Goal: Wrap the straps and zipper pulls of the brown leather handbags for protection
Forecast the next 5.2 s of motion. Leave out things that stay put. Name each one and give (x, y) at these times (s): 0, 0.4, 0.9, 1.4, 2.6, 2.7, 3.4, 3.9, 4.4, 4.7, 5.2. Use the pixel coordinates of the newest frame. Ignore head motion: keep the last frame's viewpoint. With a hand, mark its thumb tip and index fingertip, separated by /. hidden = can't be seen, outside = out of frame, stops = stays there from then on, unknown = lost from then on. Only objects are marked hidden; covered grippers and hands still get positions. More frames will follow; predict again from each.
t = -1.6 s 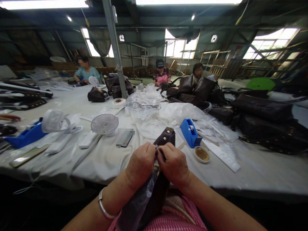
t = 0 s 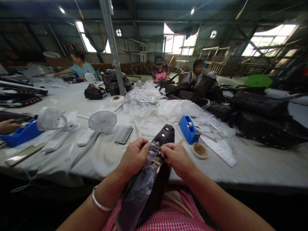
brown leather handbag: (151, 178) (151, 177) (151, 174) (151, 176) (151, 178) (151, 179) (153, 182) (152, 185) stops
left hand: (151, 144)/(150, 148) (151, 142)/(149, 147) (151, 141)/(149, 145) (150, 144)/(150, 148) (156, 153)/(153, 142) (159, 157)/(154, 142) (154, 152)/(151, 143) (152, 152)/(152, 149) (152, 153)/(151, 152) (152, 153)/(151, 154) (151, 153)/(151, 156)
right hand: (160, 148)/(162, 154) (160, 148)/(162, 153) (159, 146)/(160, 153) (163, 147)/(163, 156) (164, 147)/(158, 135) (163, 147)/(154, 136) (158, 147)/(151, 141) (159, 145)/(155, 145) (158, 146)/(155, 149) (157, 149)/(153, 151) (155, 149)/(156, 156)

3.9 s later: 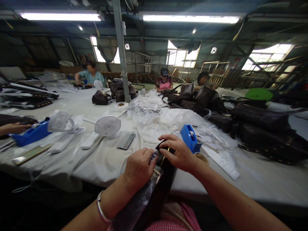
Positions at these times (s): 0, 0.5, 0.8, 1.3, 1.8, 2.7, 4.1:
brown leather handbag: (155, 189) (154, 189) (153, 190) (153, 190) (154, 190) (154, 187) (158, 180)
clear plastic strap sleeve: (154, 156) (154, 156) (155, 157) (156, 159) (157, 155) (151, 153) (161, 145)
left hand: (155, 157)/(155, 154) (155, 158)/(154, 157) (155, 158)/(154, 159) (154, 158)/(154, 161) (155, 160)/(153, 163) (153, 157)/(149, 154) (164, 148)/(161, 147)
right hand: (162, 151)/(159, 150) (161, 152)/(158, 154) (160, 154)/(156, 156) (158, 155)/(159, 161) (168, 147)/(168, 149) (163, 148)/(159, 144) (167, 145)/(161, 142)

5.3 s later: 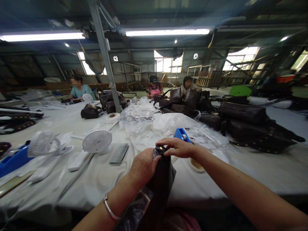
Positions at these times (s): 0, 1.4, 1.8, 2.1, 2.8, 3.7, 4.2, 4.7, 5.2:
brown leather handbag: (155, 191) (156, 188) (155, 189) (152, 188) (153, 193) (152, 196) (154, 194) (154, 191) (157, 174)
clear plastic strap sleeve: (156, 153) (154, 150) (153, 155) (149, 155) (153, 156) (154, 155) (154, 156) (154, 157) (153, 155)
left hand: (157, 156)/(155, 155) (156, 152)/(154, 150) (158, 157)/(156, 150) (154, 158)/(151, 160) (158, 159)/(156, 162) stops
right hand: (164, 156)/(155, 145) (159, 154)/(153, 145) (159, 156)/(154, 147) (162, 155)/(159, 149) (163, 153)/(160, 156) (162, 156)/(160, 159) (163, 155)/(161, 157) (163, 152)/(164, 157) (164, 152)/(161, 155)

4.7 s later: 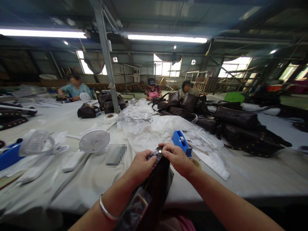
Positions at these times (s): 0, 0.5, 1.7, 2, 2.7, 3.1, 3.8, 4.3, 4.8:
brown leather handbag: (153, 190) (157, 174) (152, 188) (149, 195) (149, 194) (148, 194) (149, 195) (149, 198) (146, 199)
clear plastic strap sleeve: (154, 157) (153, 155) (154, 155) (148, 158) (145, 160) (145, 160) (146, 160) (149, 161) (144, 161)
left hand: (158, 157)/(157, 161) (156, 155)/(156, 160) (156, 156)/(156, 160) (149, 158)/(149, 163) (152, 163)/(150, 155) (150, 161)/(150, 157) (151, 162)/(150, 157) (153, 163)/(152, 159) (149, 163)/(149, 159)
right hand: (162, 152)/(164, 157) (163, 153)/(160, 155) (163, 155)/(157, 146) (158, 160)/(151, 150) (154, 160)/(148, 156) (152, 159)/(146, 156) (153, 158)/(150, 154) (150, 159)/(149, 154) (153, 167)/(148, 152)

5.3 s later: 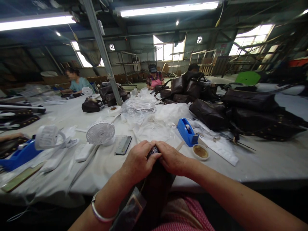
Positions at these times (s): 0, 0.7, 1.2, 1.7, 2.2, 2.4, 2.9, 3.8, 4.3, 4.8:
brown leather handbag: (152, 191) (150, 195) (141, 201) (145, 185) (129, 198) (125, 204) (140, 192) (131, 197) (150, 172) (152, 172)
clear plastic strap sleeve: (154, 151) (141, 170) (129, 176) (130, 165) (115, 144) (125, 139) (135, 131) (136, 118) (129, 117) (132, 140)
left hand: (158, 153)/(159, 144) (157, 150)/(154, 160) (140, 146)/(144, 154) (102, 198)/(108, 200) (106, 161)/(105, 162) (121, 152)/(128, 149) (96, 173)/(102, 168) (136, 127)/(132, 130) (116, 147)/(115, 148) (141, 154)/(141, 154)
right hand: (159, 157)/(150, 148) (158, 159)/(150, 144) (156, 152)/(148, 144) (165, 137)/(162, 142) (146, 141)/(146, 120) (136, 133)/(128, 125) (165, 109)/(164, 107) (123, 151)/(126, 158) (170, 164)/(168, 164) (162, 162)/(159, 154)

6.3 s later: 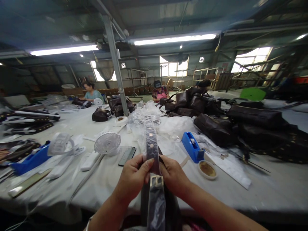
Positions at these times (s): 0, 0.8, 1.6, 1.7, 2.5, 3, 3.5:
clear plastic strap sleeve: (152, 140) (160, 146) (147, 141) (146, 140) (142, 144) (150, 142) (146, 143)
left hand: (153, 160)/(152, 168) (158, 167)/(156, 174) (150, 167)/(150, 173) (152, 166)/(150, 172) (146, 167)/(147, 174) (155, 176)/(160, 176) (150, 167)/(150, 170)
right hand: (157, 163)/(152, 164) (163, 169)/(159, 172) (156, 175)/(158, 182) (157, 174)/(160, 183) (152, 179)/(155, 185) (154, 167)/(155, 173) (153, 178)/(154, 182)

